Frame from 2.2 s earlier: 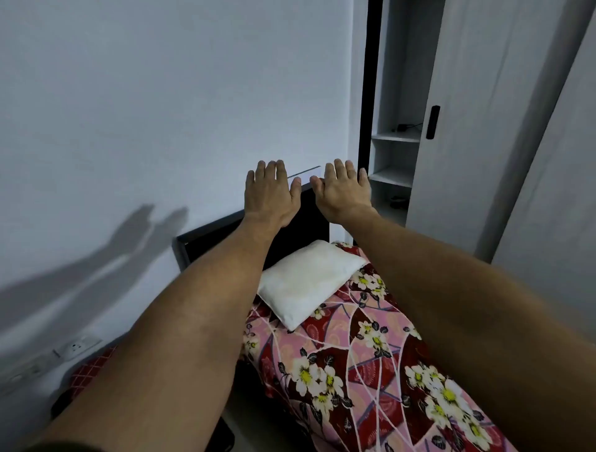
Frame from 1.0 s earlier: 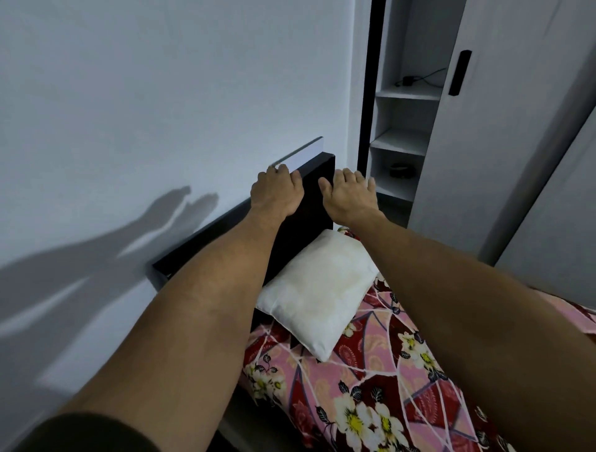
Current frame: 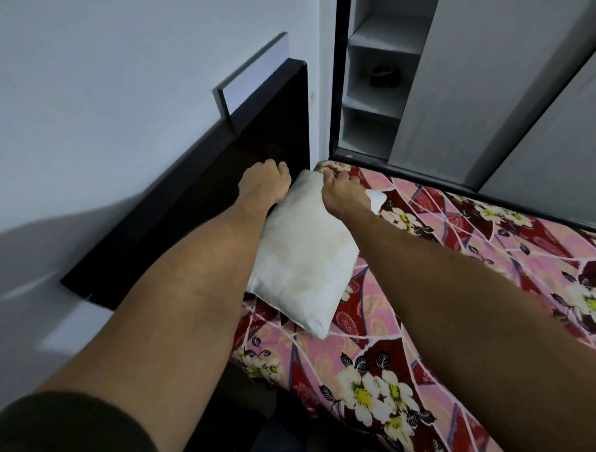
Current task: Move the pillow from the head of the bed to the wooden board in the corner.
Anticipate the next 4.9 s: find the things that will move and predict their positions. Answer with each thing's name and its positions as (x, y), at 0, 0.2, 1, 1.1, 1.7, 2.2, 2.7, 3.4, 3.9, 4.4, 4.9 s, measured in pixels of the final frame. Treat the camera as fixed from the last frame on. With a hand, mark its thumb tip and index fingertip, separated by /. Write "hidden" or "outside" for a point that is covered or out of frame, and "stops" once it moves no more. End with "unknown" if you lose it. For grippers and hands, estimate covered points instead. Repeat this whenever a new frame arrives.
white pillow: (307, 247) (307, 247) (307, 247) (307, 247) (311, 244) (310, 244) (368, 230) outside hidden hidden hidden
left hand: (281, 161)/(272, 170) (279, 174)/(272, 181) (281, 212)/(271, 214) (282, 213)/(270, 214) (285, 213)/(268, 215) (294, 199)/(278, 203) (357, 155)/(336, 159) outside unknown
right hand: (332, 170)/(342, 176) (329, 190)/(333, 195) (332, 234)/(336, 241) (336, 235)/(342, 242) (333, 237)/(361, 248) (343, 234)/(362, 241) (420, 216)/(448, 232) unknown

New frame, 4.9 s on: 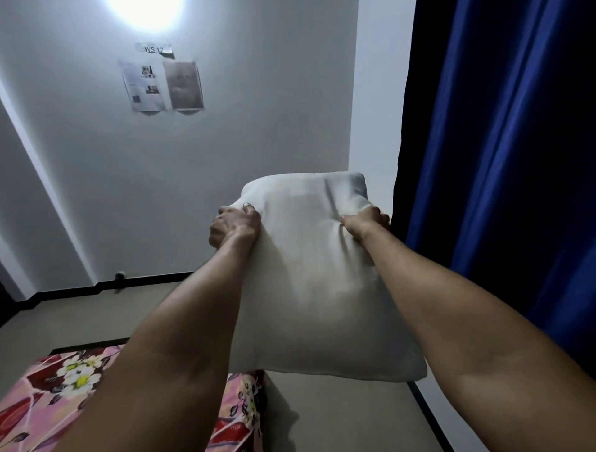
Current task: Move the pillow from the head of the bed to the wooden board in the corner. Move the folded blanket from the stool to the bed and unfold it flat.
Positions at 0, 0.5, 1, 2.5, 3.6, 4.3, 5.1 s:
white pillow: (307, 272) (328, 234) (334, 206) (326, 170) (328, 183) (328, 189) (329, 170)
left hand: (245, 205)/(227, 218) (280, 191)/(265, 202) (292, 176)/(280, 185) (302, 159)/(295, 165) (311, 179)/(304, 183) (311, 186)/(303, 191) (313, 160)/(307, 164)
right hand: (342, 214)/(370, 214) (354, 200)/(370, 197) (352, 183)/(365, 183) (341, 162)/(348, 162) (344, 178)/(351, 178) (342, 184)/(352, 184) (331, 160)/(335, 162)

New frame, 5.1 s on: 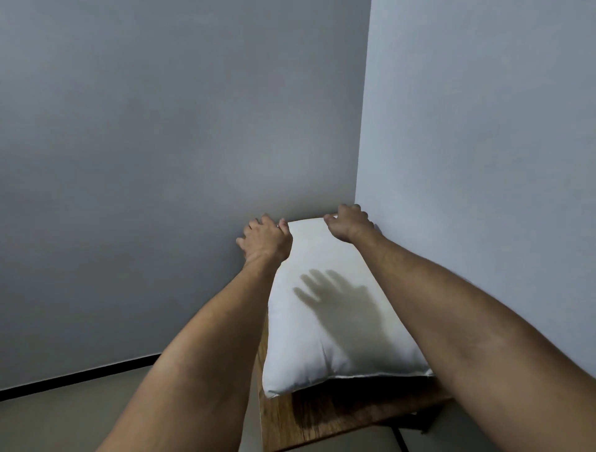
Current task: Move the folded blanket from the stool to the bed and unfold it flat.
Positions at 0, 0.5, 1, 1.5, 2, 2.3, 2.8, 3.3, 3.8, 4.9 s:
left hand: (279, 220)/(264, 224) (207, 223)/(187, 228) outside unknown
right hand: (331, 214)/(341, 213) (259, 209)/(274, 204) (43, 267)/(89, 247) unknown

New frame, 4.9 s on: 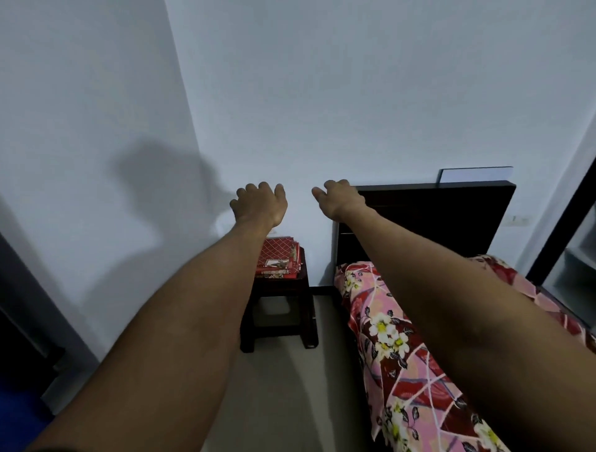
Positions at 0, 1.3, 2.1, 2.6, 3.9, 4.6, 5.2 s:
left hand: (276, 186)/(261, 194) (244, 165)/(236, 172) (261, 174)/(254, 180) (266, 194)/(259, 202) (264, 244)/(257, 249) (266, 247)/(255, 257) (266, 243)/(259, 255)
right hand: (317, 188)/(328, 189) (269, 169)/(278, 171) (278, 175)/(284, 177) (282, 196)/(288, 200) (287, 246)/(294, 249) (282, 252)/(295, 257) (282, 251)/(290, 254)

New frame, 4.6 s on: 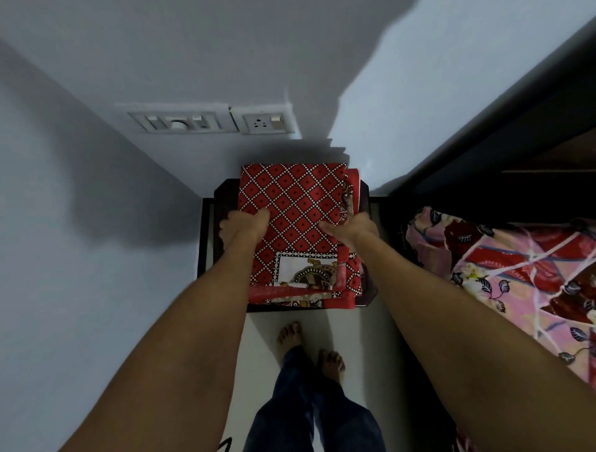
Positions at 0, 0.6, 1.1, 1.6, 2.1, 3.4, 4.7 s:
folded red patterned blanket: (298, 235) (301, 239) (338, 242) outside hidden hidden hidden
left hand: (270, 207)/(240, 217) (270, 209)/(252, 223) (306, 197)/(274, 209) (570, 156)/(456, 167) unknown
right hand: (317, 223)/(348, 224) (319, 230)/(339, 230) (362, 228)/(380, 229) outside unknown

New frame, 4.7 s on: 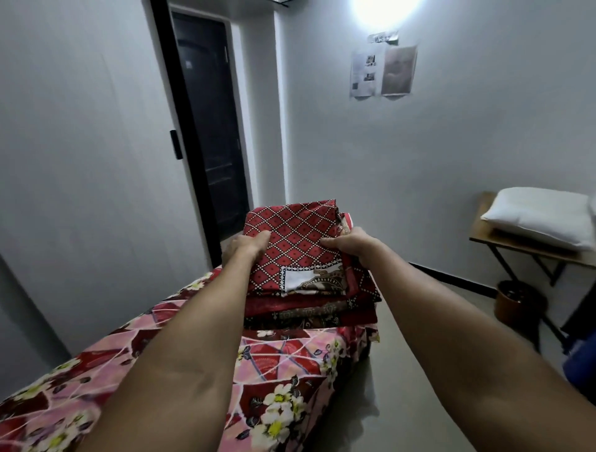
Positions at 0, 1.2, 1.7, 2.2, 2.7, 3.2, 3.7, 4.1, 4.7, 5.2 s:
folded red patterned blanket: (304, 263) (373, 218) (401, 204) (400, 194) (393, 180) (397, 173) (404, 162) (396, 160) (366, 155) (340, 150)
left hand: (268, 230)/(252, 246) (350, 188)/(331, 202) (377, 179)/(358, 191) (379, 171)/(362, 181) (375, 159)/(361, 168) (381, 156)/(369, 165) (389, 146)/(377, 155) (382, 145)/(370, 155) (354, 142)/(346, 151) (328, 139)/(321, 148)
right hand: (316, 241)/(332, 242) (384, 203)/(399, 206) (413, 189)/(424, 192) (409, 181)/(419, 185) (401, 168)/(409, 172) (406, 164)/(412, 167) (411, 152)/(416, 155) (402, 151)/(406, 155) (371, 147)/(375, 149) (344, 143)/(347, 144)

